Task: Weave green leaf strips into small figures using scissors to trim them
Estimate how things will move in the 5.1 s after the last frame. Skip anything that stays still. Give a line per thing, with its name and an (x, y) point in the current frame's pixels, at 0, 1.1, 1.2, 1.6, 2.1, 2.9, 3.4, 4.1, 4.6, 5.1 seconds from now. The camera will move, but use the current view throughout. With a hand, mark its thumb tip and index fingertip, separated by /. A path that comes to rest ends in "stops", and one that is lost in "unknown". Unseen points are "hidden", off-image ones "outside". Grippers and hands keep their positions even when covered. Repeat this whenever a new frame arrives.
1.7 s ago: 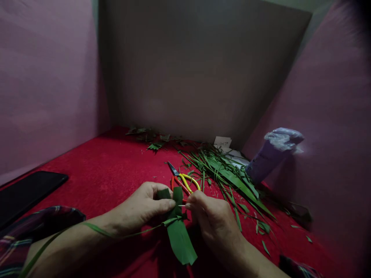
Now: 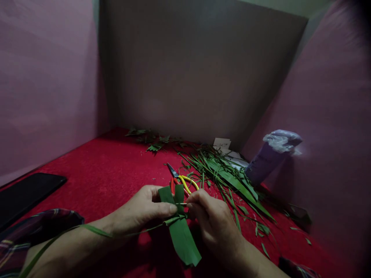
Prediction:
green woven leaf figure: (176, 217) (177, 215) (176, 215) (177, 217) (177, 215) (175, 214) (177, 211) (178, 208) (177, 209) (175, 206)
left hand: (181, 209)/(180, 211) (181, 205)/(177, 213) (181, 206)/(178, 212) (182, 208)/(181, 211) (182, 206)/(185, 205) (178, 205)/(176, 202) (176, 197)/(169, 203) (177, 200)/(170, 200) (179, 201)/(171, 202) (175, 197)/(167, 198)
right hand: (192, 204)/(190, 212) (195, 205)/(191, 214) (195, 206)/(192, 215) (191, 210)/(189, 217) (192, 205)/(188, 213) (193, 209)/(187, 214) (193, 206)/(188, 212) (193, 210)/(189, 215) (193, 213)/(188, 218) (196, 212)/(189, 214)

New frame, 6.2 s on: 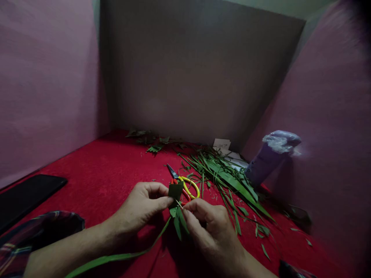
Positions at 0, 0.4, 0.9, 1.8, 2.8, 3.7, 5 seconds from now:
green woven leaf figure: (176, 209) (177, 209) (177, 208) (177, 210) (177, 219) stops
left hand: (179, 199)/(171, 203) (182, 199)/(173, 205) (179, 199)/(171, 203) (180, 202)/(171, 205) (177, 204)/(171, 209) stops
right hand: (188, 212)/(184, 223) (186, 212)/(185, 223) (189, 213)/(185, 221) (188, 213)/(183, 218) (193, 206)/(190, 216) (191, 209)/(192, 220) (187, 207)/(191, 218)

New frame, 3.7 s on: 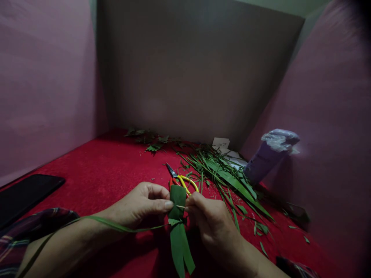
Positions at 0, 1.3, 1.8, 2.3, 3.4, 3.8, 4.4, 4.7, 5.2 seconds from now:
green woven leaf figure: (177, 220) (177, 219) (177, 221) (177, 220) (173, 197) (180, 190) (173, 192) (171, 191) (168, 192)
thin metal needle: (181, 207) (181, 205) (181, 208) (181, 206) (180, 201) (183, 194) (178, 200) (180, 199) (178, 207)
left hand: (177, 204)/(171, 209) (176, 204)/(172, 208) (178, 207)/(172, 211) (177, 205)/(173, 209) (169, 186)/(172, 184) (173, 220)/(189, 203) (177, 205)/(181, 206) (173, 205)/(176, 203) (173, 206)/(174, 199)
right hand: (190, 208)/(190, 219) (186, 206)/(189, 216) (187, 210)/(190, 224) (187, 209)/(191, 221) (182, 203)/(184, 217) (190, 198)/(186, 208) (182, 204)/(181, 216) (186, 203)/(186, 217) (189, 211)/(189, 225)

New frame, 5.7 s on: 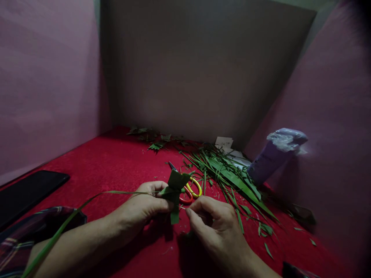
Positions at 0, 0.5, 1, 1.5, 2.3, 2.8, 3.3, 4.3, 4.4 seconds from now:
green woven leaf figure: (173, 193) (174, 194) (174, 199) (174, 201) (174, 201) (174, 201) (173, 200) (175, 195) (175, 195)
left hand: (176, 208)/(178, 197) (180, 207)/(175, 200) (184, 209)/(177, 203) (184, 212)/(180, 204) (186, 213)/(178, 204) (185, 213)/(178, 206) (181, 211)/(177, 205) (180, 208)/(177, 202) (179, 209)/(177, 203)
right hand: (193, 210)/(193, 224) (195, 215)/(193, 226) (194, 216)/(195, 227) (195, 217)/(192, 227) (193, 218)/(194, 231) (192, 216)/(194, 230) (192, 216)/(190, 226) (189, 210)/(189, 222) (189, 210)/(188, 221)

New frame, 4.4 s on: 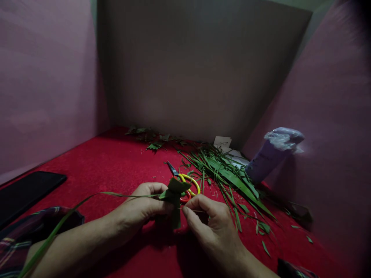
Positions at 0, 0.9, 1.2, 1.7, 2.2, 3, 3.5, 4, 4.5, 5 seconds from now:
right hand: (187, 209)/(187, 220) (192, 217)/(191, 228) (190, 214)/(190, 229) (190, 213)/(188, 226) (185, 211)/(185, 223) (183, 205)/(191, 217) (181, 204)/(190, 219) (181, 203)/(186, 216) (182, 207)/(185, 221) (183, 206)/(187, 219)

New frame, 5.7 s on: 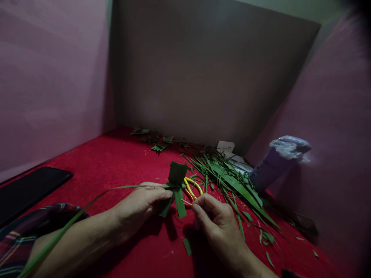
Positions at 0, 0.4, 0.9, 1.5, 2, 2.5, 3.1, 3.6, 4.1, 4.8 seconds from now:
green woven leaf figure: (176, 188) (176, 191) (180, 191) (180, 192) (180, 193) (182, 194) (183, 196) (183, 196) (184, 199) (185, 202)
thin metal needle: (187, 202) (185, 207) (184, 207) (184, 206) (183, 207) (184, 209) (185, 210) (186, 212) hidden hidden
left hand: (176, 194)/(175, 201) (179, 201)/(176, 209) (178, 205)/(172, 205) (178, 204)/(173, 204) (177, 202)/(173, 202) (185, 202)/(176, 207) (180, 204)/(176, 207) (186, 206)/(177, 210) (183, 207)/(178, 210) (194, 209)/(179, 212)
right hand: (193, 204)/(197, 218) (193, 214)/(192, 221) (194, 215)/(191, 221) (195, 215)/(190, 222) (193, 215)/(190, 223) (195, 219)/(191, 227) (193, 218)/(193, 229) (192, 220)/(195, 233) (193, 221)/(194, 233) (193, 217)/(192, 230)

